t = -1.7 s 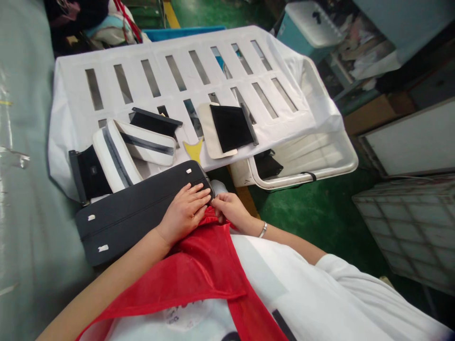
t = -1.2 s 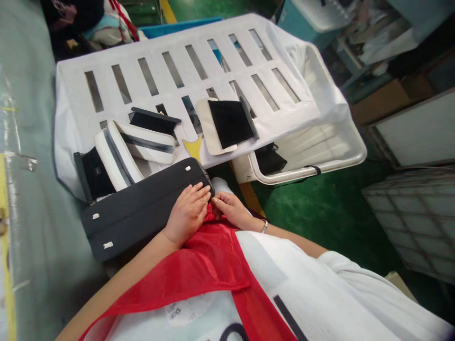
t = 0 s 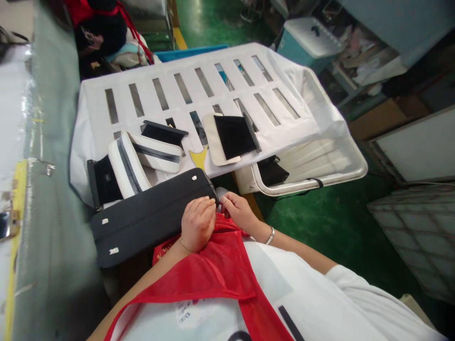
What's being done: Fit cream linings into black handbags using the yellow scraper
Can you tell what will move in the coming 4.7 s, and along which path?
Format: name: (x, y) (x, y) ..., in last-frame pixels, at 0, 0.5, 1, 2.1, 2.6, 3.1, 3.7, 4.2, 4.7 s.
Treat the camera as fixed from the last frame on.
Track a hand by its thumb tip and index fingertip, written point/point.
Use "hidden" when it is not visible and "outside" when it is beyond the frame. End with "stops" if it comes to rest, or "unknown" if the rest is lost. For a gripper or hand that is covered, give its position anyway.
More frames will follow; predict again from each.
black handbag: (151, 216) (153, 219) (151, 220) (164, 220) (167, 216) (169, 214) (146, 210) (146, 216) (157, 216)
left hand: (214, 213)/(220, 208) (208, 216)/(218, 209) (209, 214)/(215, 210) (195, 178)/(197, 171) (200, 175)/(206, 173) (204, 176)/(208, 175) (204, 191)/(210, 186) (206, 202)/(213, 190) (168, 224)/(173, 208)
right hand: (222, 200)/(224, 210) (213, 199)/(222, 212) (211, 199)/(221, 210) (207, 191)/(214, 193) (203, 190)/(212, 199) (209, 192)/(216, 203) (211, 198)/(220, 212) (216, 200)/(220, 210) (209, 202)/(219, 201)

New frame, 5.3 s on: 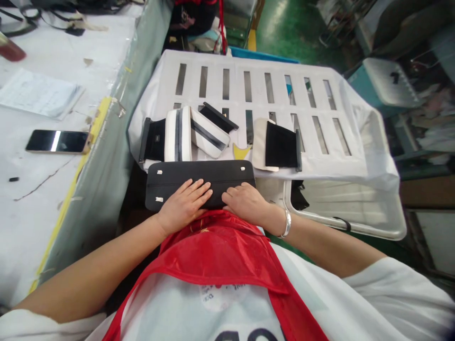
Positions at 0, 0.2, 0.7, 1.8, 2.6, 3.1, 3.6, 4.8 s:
black handbag: (200, 182) (200, 185) (200, 187) (202, 193) (203, 192) (203, 186) (202, 188) (197, 189)
left hand: (205, 211)/(213, 196) (206, 210)/(214, 197) (189, 180)/(181, 164) (193, 182)/(189, 161) (201, 186)/(198, 168) (191, 184)/(191, 167) (195, 193)/(194, 173) (248, 207)/(255, 192)
right hand: (224, 211)/(227, 204) (221, 212)/(227, 204) (209, 184)/(215, 162) (216, 168)/(221, 154) (209, 177)/(213, 161) (223, 168)/(223, 157) (215, 189)/(219, 171) (255, 204)/(258, 207)

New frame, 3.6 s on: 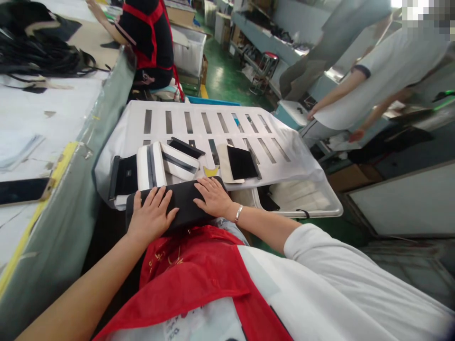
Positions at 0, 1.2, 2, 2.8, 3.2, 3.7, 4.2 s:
left hand: (175, 210)/(172, 193) (224, 213)/(228, 199) (224, 211)/(229, 202) (224, 215)/(231, 204) (225, 216)/(232, 208) (226, 215)/(230, 207) (224, 219)/(228, 211)
right hand: (194, 203)/(194, 188) (229, 209)/(233, 211) (229, 209)/(232, 211) (235, 205)/(236, 210) (229, 202)/(232, 210) (227, 199)/(233, 207) (222, 194)/(230, 202)

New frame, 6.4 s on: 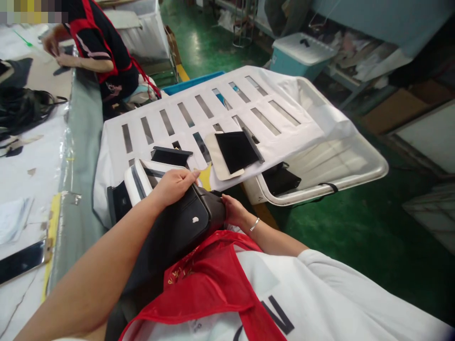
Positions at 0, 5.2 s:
black handbag: (178, 232) outside
right hand: (220, 197)/(216, 202) outside

